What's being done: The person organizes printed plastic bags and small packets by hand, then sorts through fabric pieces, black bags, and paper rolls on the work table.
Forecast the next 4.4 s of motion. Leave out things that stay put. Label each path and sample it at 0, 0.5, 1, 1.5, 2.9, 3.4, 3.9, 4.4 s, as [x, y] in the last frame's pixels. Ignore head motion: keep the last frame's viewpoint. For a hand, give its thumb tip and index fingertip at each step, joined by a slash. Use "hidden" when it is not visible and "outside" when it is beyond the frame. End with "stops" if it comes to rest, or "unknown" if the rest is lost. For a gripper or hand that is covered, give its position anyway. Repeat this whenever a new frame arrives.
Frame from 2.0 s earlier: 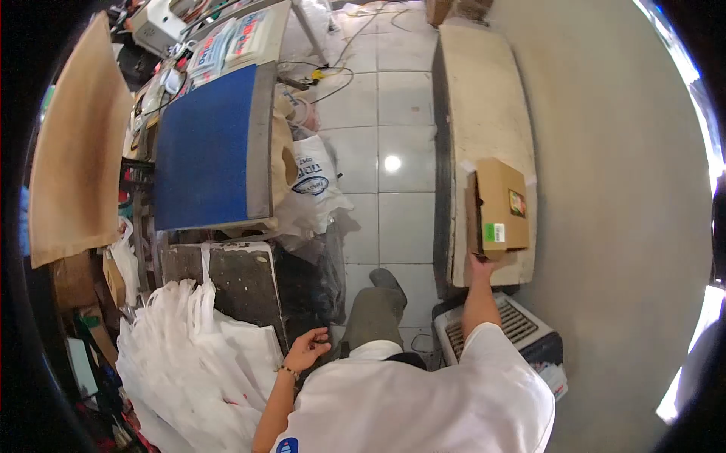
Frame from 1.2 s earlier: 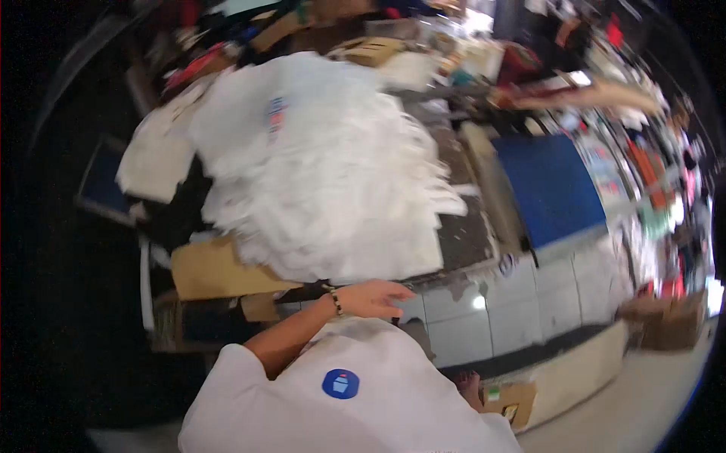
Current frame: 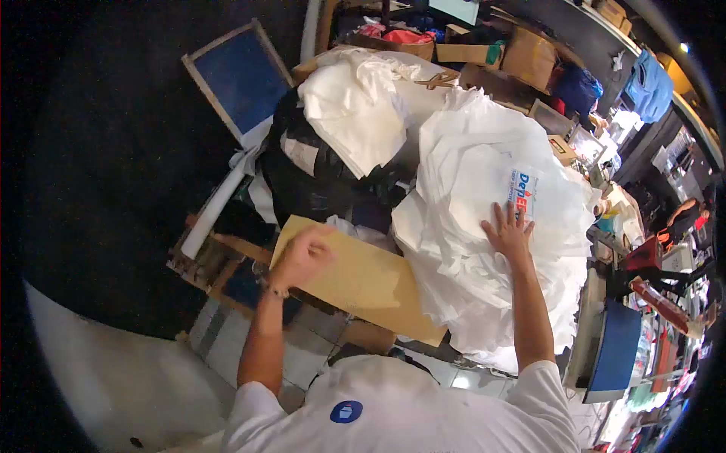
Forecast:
stack of cream and white fabric: [354, 116] [354, 116] hidden hidden [334, 121] [308, 156] [311, 169] [307, 158]
left hand: [334, 250]/[332, 226] [326, 110]/[304, 84] unknown
right hand: [484, 221]/[499, 203] [504, 221]/[506, 215] unknown

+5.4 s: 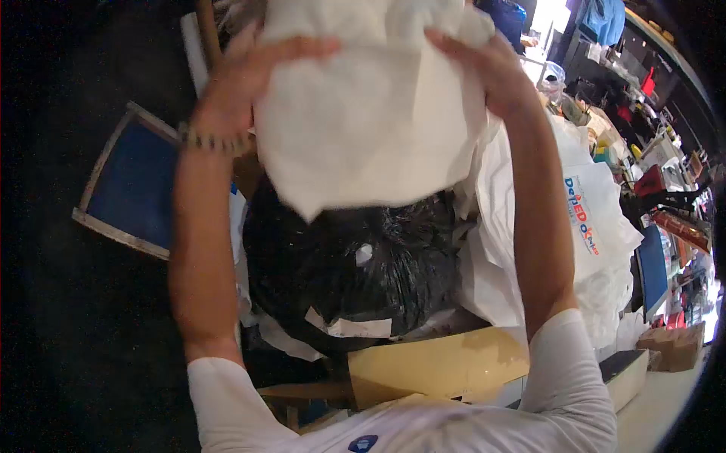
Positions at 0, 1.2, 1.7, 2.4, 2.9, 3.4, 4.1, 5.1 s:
stack of cream and white fabric: [369, 108] [370, 88] stops
tied black bag with paper label: [354, 258] [344, 223] [432, 223] [553, 223] [559, 248] [566, 253] [566, 253] [570, 245]
large black bag of blue fabric: [340, 331] [340, 331] [349, 315] [367, 283] [314, 262] [260, 234] [211, 298] [387, 256]
left hand: [327, 49]/[321, 28] [301, 330]/[279, 316] unknown
right hand: [429, 40]/[429, 29] [326, 241]/[333, 204] unknown

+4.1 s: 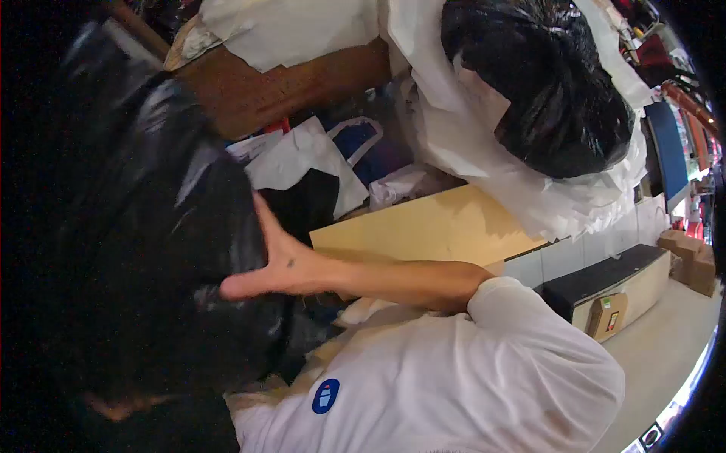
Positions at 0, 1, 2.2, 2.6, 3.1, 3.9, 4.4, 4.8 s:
tied black bag with paper label: [539, 85] [545, 77] [352, 54] [309, 83] [229, 62] stops
large black bag of blue fabric: [142, 226] [315, 129] [272, 162] stops
crumpled white paper sheet: [197, 171] [197, 171] [224, 162] [173, 148] [296, 122] [348, 97] [335, 107] [324, 113]
flat white paper sheet: hidden hidden [135, 267] [135, 267] [169, 197] [201, 180] [237, 192] [237, 192]
long white paper roll: [227, 281] [227, 281] [227, 281] [227, 281] [227, 281] [227, 281] [209, 192] [183, 195]
left hand: [83, 358]/[78, 363] [340, 148]/[316, 149] [211, 214]/[194, 206] [134, 205]/[137, 199] [209, 185]/[186, 171] [203, 206]/[197, 193] [248, 277]/[230, 272] [233, 284]/[219, 281]
right hand: [232, 282]/[252, 182] [523, 59]/[544, 35] [356, 34]/[348, 13] [275, 55]/[270, 21] [215, 147]/[227, 93] [303, 82]/[326, 58] [276, 93]/[301, 68] [255, 108]/[285, 77]

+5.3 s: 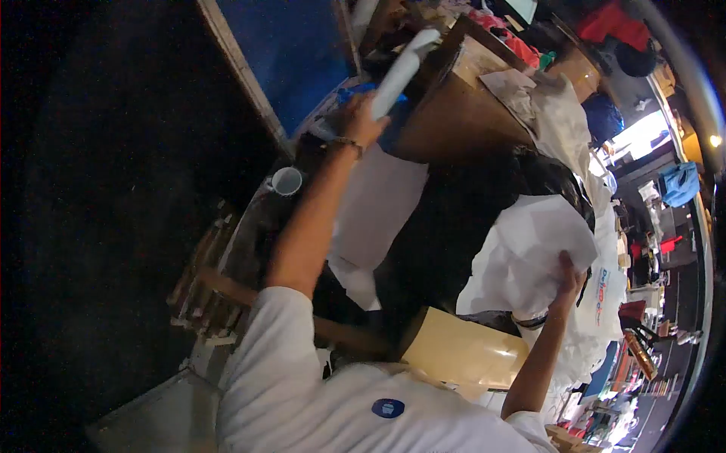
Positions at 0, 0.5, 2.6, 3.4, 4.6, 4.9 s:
crumpled white paper sheet: [528, 255] [533, 260] [541, 295] [539, 276] [530, 255] [529, 254]
flat white paper sheet: [380, 206] [380, 206] [380, 206] [380, 206] [368, 129] [348, 125]
long white paper roll: [388, 91] [362, 122] [369, 81] [291, 114] stops
blue plastic bag: [369, 96] [369, 96] [369, 96] [403, 77] hidden hidden
left hand: [387, 120]/[373, 94] [373, 214]/[357, 188] [340, 115]/[349, 86] [394, 56]/[393, 50] [343, 107]/[331, 79] [400, 257]/[404, 201]
right hand: [564, 251]/[569, 244] [568, 254]/[572, 249] [567, 289]/[571, 282] [565, 269]/[565, 269] [573, 252]/[572, 245] [567, 286]/[570, 274]

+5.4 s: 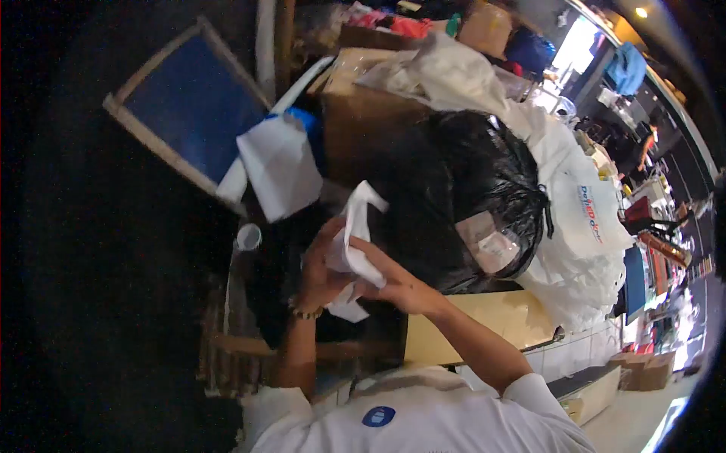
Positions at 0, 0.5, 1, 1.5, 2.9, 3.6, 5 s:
left hand: [363, 275]/[340, 212] [333, 206]/[330, 189] [371, 181]/[367, 180] [588, 320]/[586, 319] [630, 328]/[621, 326] [627, 307]/[612, 308] [638, 339]/[635, 336]
right hand: [365, 289]/[352, 235] [460, 349]/[455, 335] [494, 379]/[495, 369] [546, 386]/[544, 386] [615, 365]/[613, 367] [646, 296]/[640, 297] [613, 369]/[607, 366]

